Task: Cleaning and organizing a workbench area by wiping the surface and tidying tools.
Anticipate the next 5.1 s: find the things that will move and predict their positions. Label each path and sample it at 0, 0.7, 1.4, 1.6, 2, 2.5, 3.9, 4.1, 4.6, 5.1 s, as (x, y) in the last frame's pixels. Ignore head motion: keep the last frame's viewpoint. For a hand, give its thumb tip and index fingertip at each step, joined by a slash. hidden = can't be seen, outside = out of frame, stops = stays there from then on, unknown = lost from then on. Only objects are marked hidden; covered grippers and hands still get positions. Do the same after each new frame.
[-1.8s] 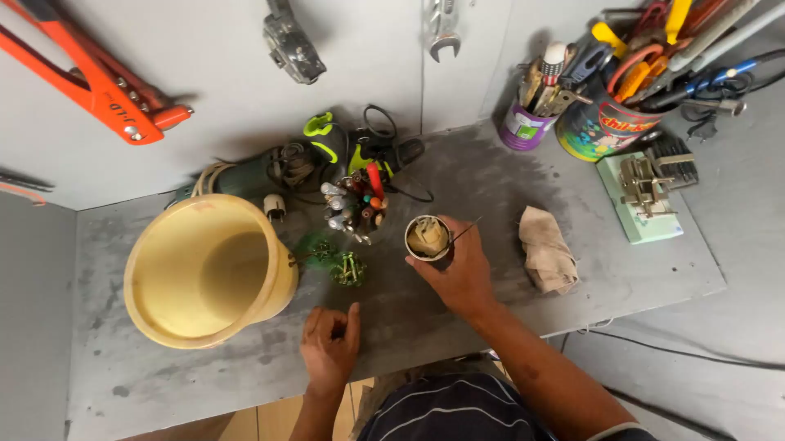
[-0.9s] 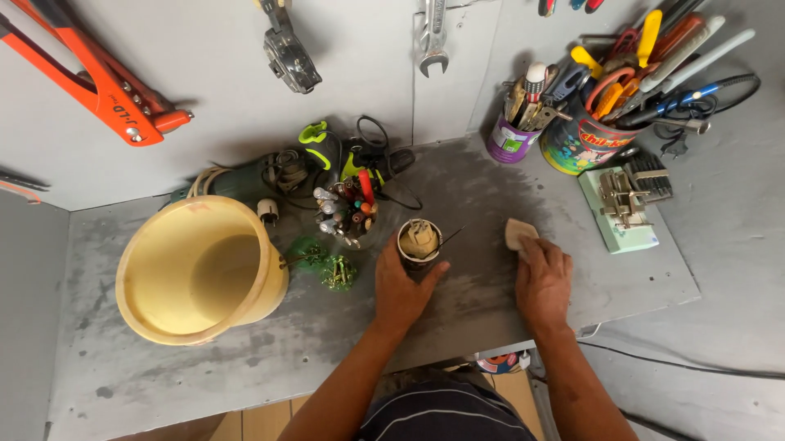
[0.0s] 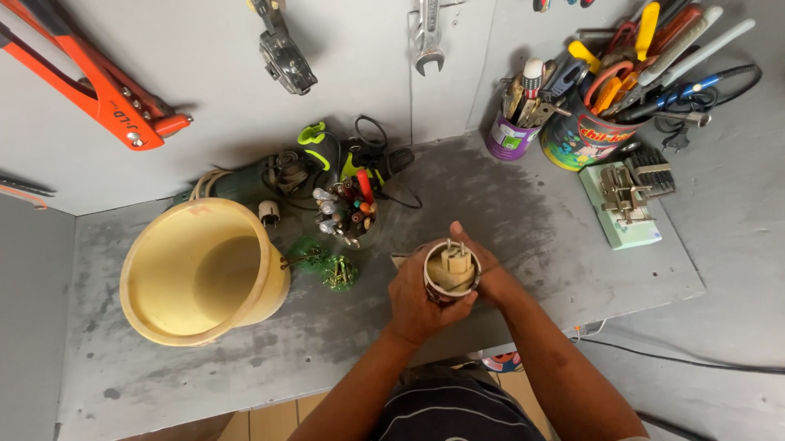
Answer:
small tin can holding beige plugs: (451, 271) (426, 266) (413, 270) (417, 271) (434, 266) (416, 218) (395, 208) stops
beige cleaning cloth: (402, 261) (432, 272) (464, 283) (449, 290) (430, 278) (404, 261) (404, 261) (430, 255) (553, 182) (561, 159)
left hand: (477, 292)/(440, 245) (459, 284)/(414, 248) (445, 289)/(407, 255) (444, 292)/(403, 255) (444, 306)/(398, 262) (388, 242)/(296, 202) (372, 243)/(304, 210) (396, 300)/(378, 284) (400, 303)/(398, 285) (403, 302)/(398, 286)
right hand: (464, 227)/(438, 254) (451, 245)/(433, 263) (453, 275)/(449, 243) (437, 303)/(433, 260) (424, 298)/(438, 253) (402, 246)/(424, 205) (392, 248)/(423, 194) (425, 276)/(433, 243) (518, 195)/(564, 166) (540, 178)/(550, 159)

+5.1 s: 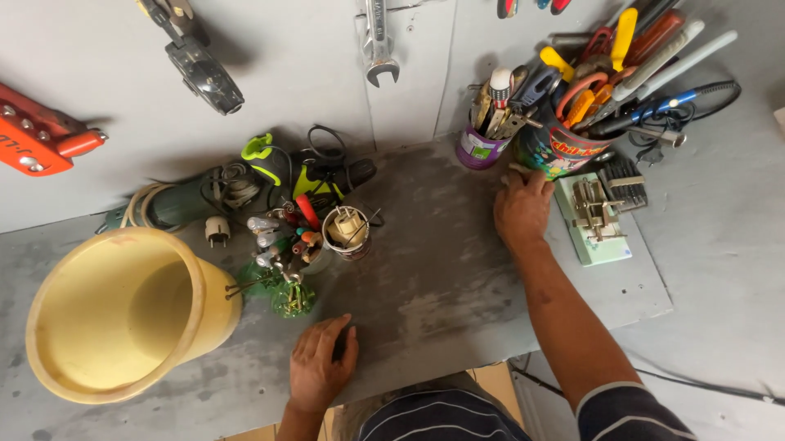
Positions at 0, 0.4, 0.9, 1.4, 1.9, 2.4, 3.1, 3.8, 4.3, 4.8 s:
beige cleaning cloth: (516, 175) (486, 179) (492, 174) (444, 181) (528, 188) (517, 191) (534, 207) (487, 228) (430, 260) (410, 263)
left hand: (351, 330)/(344, 315) (354, 329)/(348, 321) (326, 344)/(321, 339) (312, 345)/(310, 340) stops
right hand: (500, 190)/(510, 170) (484, 197)/(482, 178) (479, 190)/(481, 170) (436, 197)/(435, 186) (517, 199)/(529, 183) (504, 197)/(515, 180) (512, 218)/(541, 199) (481, 246)/(484, 226) (441, 272)/(442, 257) (412, 282)/(404, 263)

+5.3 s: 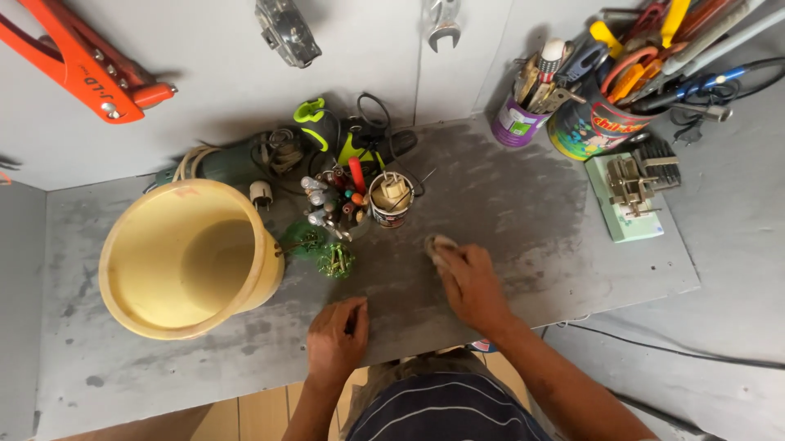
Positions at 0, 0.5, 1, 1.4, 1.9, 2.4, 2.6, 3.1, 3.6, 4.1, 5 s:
beige cleaning cloth: (439, 247) (462, 203) (534, 197) (563, 190) (557, 213) stops
purple can of tools: (520, 118) (520, 118) (520, 118) (520, 118) (520, 118) (520, 112) (515, 118) (500, 206) (415, 270) (356, 278) (359, 267)
small green jar of screws: (335, 260) (335, 260) (335, 260) (335, 260) (335, 260) (335, 260) (335, 260) (335, 260) (322, 277) (307, 283) (306, 280)
left hand: (362, 306)/(360, 300) (360, 305)/(358, 300) (360, 305)/(358, 300) (357, 305)/(355, 300) (357, 305)/(355, 300) (361, 308)/(358, 302) (359, 309)/(357, 302) (364, 282)/(310, 271) (344, 279)/(302, 270) (332, 297)/(280, 281) (328, 316)/(293, 302)
right hand: (449, 266)/(444, 244) (456, 227)/(451, 207) (509, 222)/(515, 199) (527, 211)/(548, 190) (502, 132)/(553, 112) (498, 110)/(550, 90) (490, 122)/(541, 95) (473, 225)/(500, 197) (396, 302)/(423, 252) (335, 312)/(352, 253) (341, 301)/(367, 240)

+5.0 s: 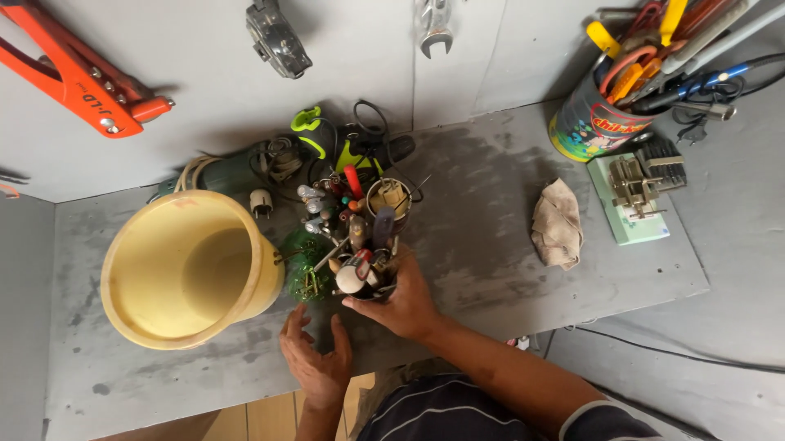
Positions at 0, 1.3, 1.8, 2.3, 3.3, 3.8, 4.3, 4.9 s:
beige cleaning cloth: (557, 224) (557, 224) (561, 222) (506, 268) (504, 275) (530, 274) (526, 252) (512, 249)
left hand: (335, 318)/(300, 305) (374, 315)/(346, 295) (431, 329)/(427, 307) (500, 293)/(484, 262) (489, 287)/(481, 267) (467, 261)/(475, 243) (470, 270)/(466, 239) (485, 289)/(478, 282)
right hand: (348, 303)/(373, 243) (378, 304)/(403, 229) (583, 211)/(589, 210) (509, 241)/(504, 242) (505, 292)/(491, 224) (567, 215)/(564, 197) (554, 226)/(553, 222) (553, 254)/(558, 247)

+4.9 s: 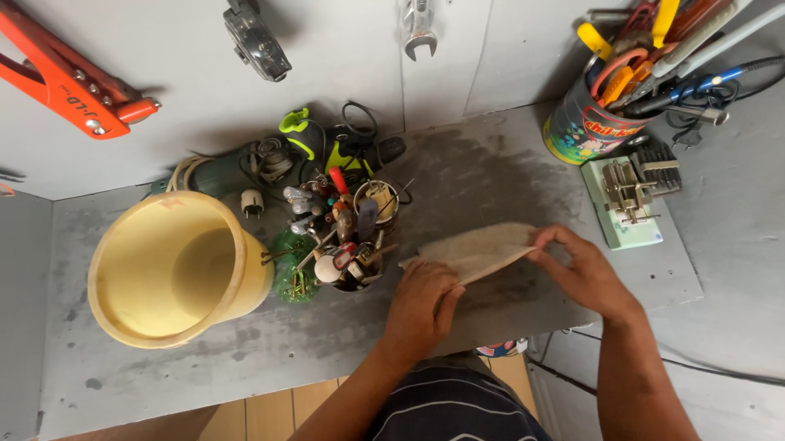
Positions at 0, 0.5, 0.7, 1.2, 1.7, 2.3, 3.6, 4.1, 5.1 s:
beige cleaning cloth: (476, 252) (471, 280) (486, 271) (474, 261) (470, 289) (525, 146) (490, 151) (521, 135) (511, 119)
left hand: (461, 291)/(455, 284) (458, 271)/(465, 259) (457, 272)/(468, 251) (461, 278)/(450, 273) (441, 258)/(448, 251) (408, 305)/(411, 292) (403, 303)/(400, 295) stops
right hand: (531, 256)/(537, 249) (472, 269)/(478, 253) (489, 258)/(490, 243) (502, 259)/(499, 250) (515, 260)/(452, 261) (524, 160)/(527, 140) (503, 162)/(502, 142) (519, 153)/(535, 127) (514, 141)/(526, 118)

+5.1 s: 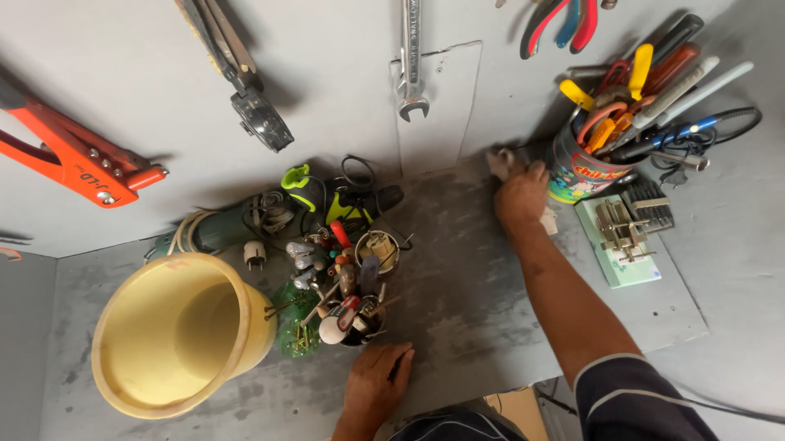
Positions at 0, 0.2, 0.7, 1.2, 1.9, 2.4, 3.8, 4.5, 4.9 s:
beige cleaning cloth: (505, 165) (467, 193) (499, 160) (479, 170) (443, 185) (426, 197) (542, 231) (496, 301) (491, 297)
right hand: (509, 184)/(519, 162) (470, 205)/(466, 180) (508, 179)/(511, 152) (487, 183)/(485, 162) (448, 199)/(450, 173) (434, 208)/(429, 188) (547, 244)/(555, 222) (499, 323)/(497, 293) (500, 319)/(499, 282)

